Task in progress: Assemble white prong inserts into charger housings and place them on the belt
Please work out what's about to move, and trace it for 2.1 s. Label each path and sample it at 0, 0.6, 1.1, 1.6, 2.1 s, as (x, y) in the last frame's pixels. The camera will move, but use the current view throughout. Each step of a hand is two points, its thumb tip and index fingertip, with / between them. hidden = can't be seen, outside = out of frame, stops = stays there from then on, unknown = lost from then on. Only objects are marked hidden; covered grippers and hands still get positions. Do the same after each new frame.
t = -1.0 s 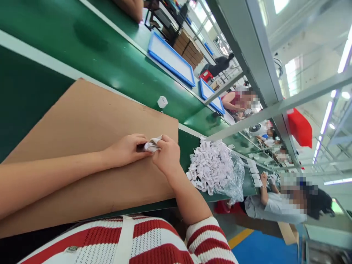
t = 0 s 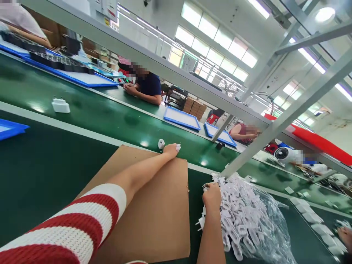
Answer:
white charger housing: (178, 148) (167, 149) stops
white charger housing: (161, 144) (152, 143) (168, 188) (158, 188) (158, 188)
white prong insert: (178, 146) (167, 145) stops
white prong insert: (206, 188) (167, 198) (185, 183) (169, 188) (168, 186)
left hand: (181, 150)/(179, 147) (157, 144)/(154, 139) (168, 192)/(168, 187) (170, 193)/(165, 194) (170, 192)/(166, 194)
right hand: (209, 191)/(204, 187) (170, 200)/(165, 197) (182, 181)/(182, 179) (176, 192)/(167, 185) (176, 191)/(168, 191)

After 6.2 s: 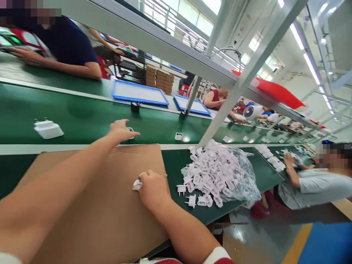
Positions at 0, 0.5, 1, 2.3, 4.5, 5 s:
white charger housing: (130, 133) (128, 143) (128, 178) (121, 181) (68, 129) (68, 129)
white charger housing: (179, 136) (179, 136) (179, 136) (179, 136) (115, 136) (137, 170)
white prong insert: (137, 185) (151, 166) (149, 169) (145, 173) (65, 123) (65, 123)
white prong insert: hidden hidden hidden hidden (151, 198) (138, 170)
left hand: (139, 129)/(128, 123) (132, 147)/(134, 138) (134, 180)/(133, 175) (129, 183)/(127, 184) (123, 139)/(120, 133) (133, 181)/(138, 164)
right hand: (143, 186)/(140, 184) (146, 170)/(143, 166) (135, 171)/(140, 170) (140, 176)/(128, 175) (147, 194)/(148, 191) (129, 172)/(141, 162)

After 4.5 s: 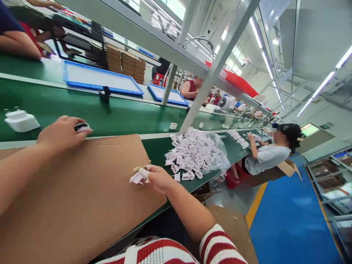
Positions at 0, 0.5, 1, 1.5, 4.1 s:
white charger housing: (83, 128) (116, 162) (117, 161) (117, 166) hidden
white charger housing: (173, 126) (173, 126) (173, 126) (173, 126) (120, 126)
white prong insert: (138, 177) (117, 156) (110, 158) (101, 165) hidden
left hand: (95, 129)/(89, 124) (117, 167)/(118, 153) (113, 170)/(113, 159) (116, 168)/(107, 172) (142, 128)/(128, 127)
right hand: (134, 174)/(134, 173) (112, 157)/(122, 149) (119, 156)/(122, 152) (124, 163)/(109, 160) (141, 162)/(143, 158)

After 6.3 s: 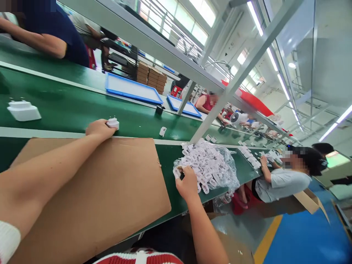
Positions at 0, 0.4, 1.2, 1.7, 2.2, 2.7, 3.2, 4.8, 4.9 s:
white charger housing: (109, 127) (75, 123) (75, 123) (75, 123) (75, 123) (75, 123) (75, 123) hidden hidden
white charger housing: (163, 131) (163, 131) (143, 167) (150, 165) (148, 166) (149, 167) (146, 169) (91, 121) (91, 121)
white prong insert: (109, 122) (73, 117) (73, 117) (73, 117) (73, 117) (73, 117) (73, 117) hidden hidden
white prong insert: (178, 173) (151, 176) (160, 161) (166, 159) (158, 162) (159, 163) (155, 165) (90, 115) (90, 115)
right hand: (178, 176)/(175, 170) (135, 179)/(135, 174) (149, 160)/(150, 158) (141, 160)/(145, 155) (140, 165)/(137, 164) (147, 166)/(138, 166) (147, 168)/(137, 166) (192, 170)/(195, 161) (192, 164)/(194, 157)

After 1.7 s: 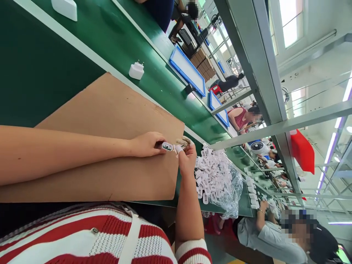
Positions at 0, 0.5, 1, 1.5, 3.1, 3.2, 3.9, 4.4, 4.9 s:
white charger housing: (167, 147) (165, 146) (165, 147) (161, 147) (146, 83) stops
white charger housing: hidden hidden (212, 138) (212, 138) (212, 138) (212, 138) (212, 138) (198, 123) (195, 124)
white prong insert: (178, 148) (171, 147) (172, 148) (167, 147) (147, 78) stops
white prong insert: hidden hidden hidden hidden hidden hidden (199, 140) (198, 152) (203, 155)
left hand: (167, 151)/(165, 148) (166, 151)/(161, 149) (165, 151)/(160, 150) (167, 151)/(159, 151) (175, 147)/(174, 133) (173, 150)/(173, 136) (172, 149)/(174, 140) (191, 125)/(189, 115) (187, 124)/(186, 120)
right hand: (176, 143)/(179, 140) (172, 147)/(170, 144) (175, 151)/(168, 145) (173, 152)/(166, 144) (202, 177)/(209, 169) (206, 172)/(210, 166) (191, 139)/(192, 137) (185, 144)/(183, 145) (187, 145)/(186, 145)

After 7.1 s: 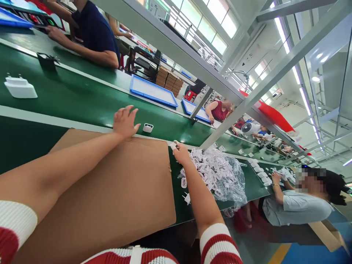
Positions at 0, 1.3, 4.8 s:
white charger housing: (148, 128) (132, 171) hidden
white prong insert: (174, 146) (156, 165) hidden
left hand: (144, 123)/(137, 110) (143, 181)/(148, 163) (153, 157)/(147, 155)
right hand: (172, 147)/(172, 143) (152, 163)/(153, 162) (155, 164)/(155, 159)

